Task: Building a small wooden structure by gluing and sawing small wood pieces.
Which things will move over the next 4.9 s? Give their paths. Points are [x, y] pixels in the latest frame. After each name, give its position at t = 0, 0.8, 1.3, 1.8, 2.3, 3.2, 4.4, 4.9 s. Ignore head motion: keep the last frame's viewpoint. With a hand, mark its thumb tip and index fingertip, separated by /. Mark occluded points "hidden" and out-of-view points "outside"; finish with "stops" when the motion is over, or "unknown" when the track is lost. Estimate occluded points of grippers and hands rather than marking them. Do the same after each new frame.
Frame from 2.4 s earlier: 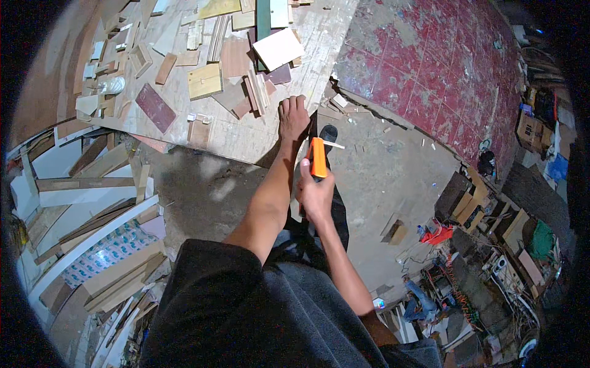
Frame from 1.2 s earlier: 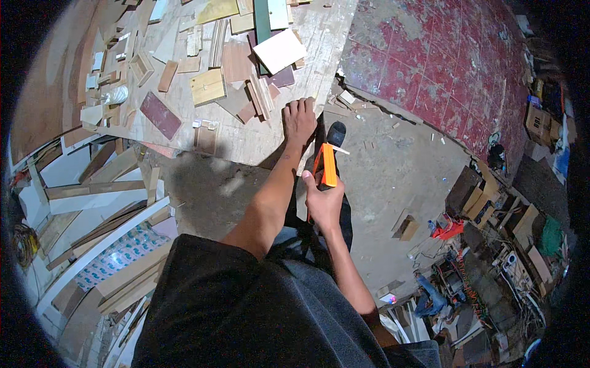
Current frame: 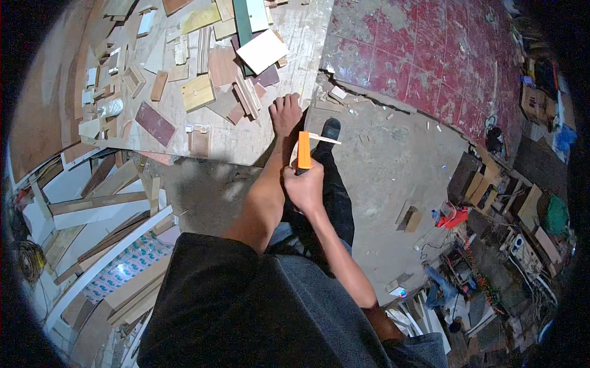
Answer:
hand saw with orange handle: [303, 147] [320, 143] [322, 132] [319, 130] [320, 148] [310, 143] [317, 151] [315, 150]
small pale wood strip: [321, 138] [338, 142] [340, 142] [339, 143] [335, 141] [328, 141] stops
right hand: [290, 167]/[294, 169] [310, 167]/[316, 170] [309, 151]/[314, 155] [309, 154]/[314, 159] [310, 169]/[314, 173] [296, 162]/[302, 166] [299, 171]/[309, 177] [294, 169]/[301, 174]

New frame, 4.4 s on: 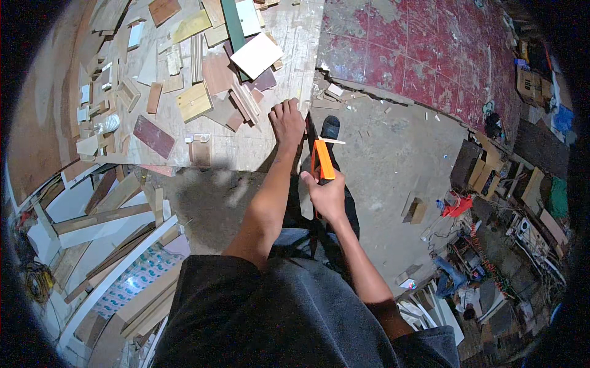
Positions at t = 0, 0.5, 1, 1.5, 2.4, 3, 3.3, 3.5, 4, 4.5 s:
hand saw with orange handle: [320, 153] [318, 152] [312, 139] [328, 147] [321, 137] [317, 131] [318, 158] [322, 155] [350, 163] [346, 156]
small pale wood strip: [328, 141] [329, 140] [327, 139] [338, 141] [338, 142] hidden hidden hidden [300, 135] [281, 158]
left hand: [296, 111]/[295, 101] [298, 108]/[297, 100] [296, 107]/[296, 102] [297, 111]/[297, 102] [296, 110]/[296, 102] [293, 111]/[291, 102] [292, 112]/[291, 102] [293, 111]/[292, 102] [285, 126]/[281, 121] [287, 157]/[282, 151]
right hand: [304, 174]/[314, 179] [298, 173]/[306, 177] [296, 162]/[302, 162] [321, 169]/[330, 177] [312, 161]/[318, 163] [307, 152]/[309, 154] [312, 179]/[315, 179] [314, 177]/[318, 178] [339, 179]/[344, 183] [340, 182]/[345, 185]

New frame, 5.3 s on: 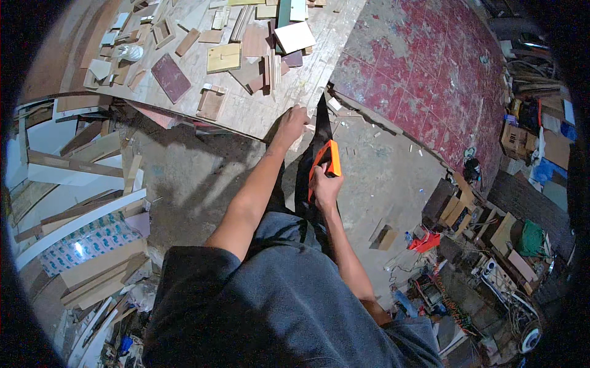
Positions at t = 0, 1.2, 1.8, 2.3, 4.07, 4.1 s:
hand saw with orange handle: [325, 140] [315, 130] [316, 126] [326, 126] [308, 91] [310, 92]
small pale wood strip: [309, 125] [307, 125] [310, 123] [310, 123] [242, 185] [243, 187]
left hand: [304, 127]/[305, 121] [301, 122]/[301, 120] [307, 120]/[304, 118] [303, 123]/[305, 122] [243, 185]/[244, 178] [243, 187]/[245, 179]
right hand: [314, 165]/[319, 170] [310, 148]/[313, 151] [308, 141]/[312, 143] [325, 141]/[328, 142] [284, 150]/[289, 140] [282, 149]/[288, 140]

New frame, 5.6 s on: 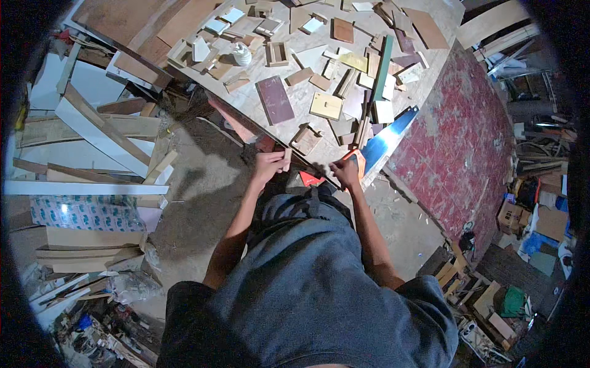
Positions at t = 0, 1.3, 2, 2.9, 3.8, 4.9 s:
small pale wood strip: [287, 159] [315, 147] [314, 139] [312, 139] [313, 139] [310, 143]
left hand: [287, 160]/[286, 154] [227, 181]/[228, 182] [229, 189]/[226, 192] [227, 194]/[225, 196] [227, 193]/[225, 195] [298, 151]/[293, 138]
right hand: [330, 164]/[333, 164] [314, 145]/[319, 145] [312, 141]/[318, 144] [308, 142]/[316, 147] [309, 143]/[317, 147] [304, 151]/[316, 151]

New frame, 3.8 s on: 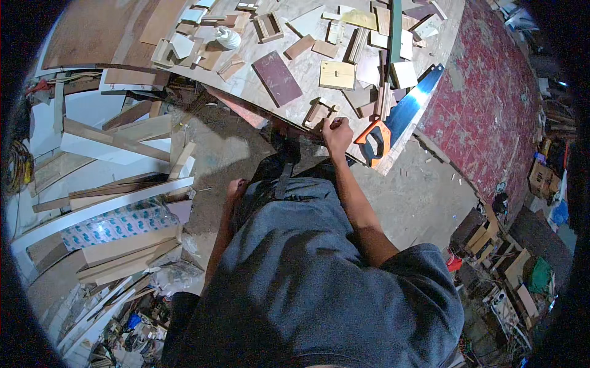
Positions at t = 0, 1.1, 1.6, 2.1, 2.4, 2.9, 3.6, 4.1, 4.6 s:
left hand: [249, 181]/[248, 182] [315, 129]/[308, 115] stops

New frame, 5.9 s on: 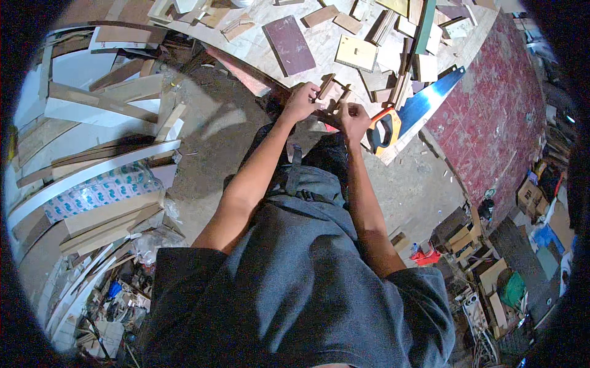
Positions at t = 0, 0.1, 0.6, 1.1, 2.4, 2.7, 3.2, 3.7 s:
small pale wood strip: [344, 98] [344, 99] [324, 148] [328, 179] [295, 164] [304, 182] [368, 218] [326, 185]
left hand: [324, 106]/[316, 90] [323, 108]/[314, 91] [310, 146]/[312, 128] [310, 172]/[316, 166] [267, 167]/[268, 144] [291, 188]/[289, 175] [361, 229]/[352, 216] [323, 201]/[317, 187]
right hand: [346, 101]/[349, 107] [341, 103]/[346, 108] [322, 158]/[331, 155] [332, 188]/[342, 181] [307, 175]/[299, 131] [314, 155]/[300, 169] [383, 197]/[366, 192] [337, 173]/[336, 175]

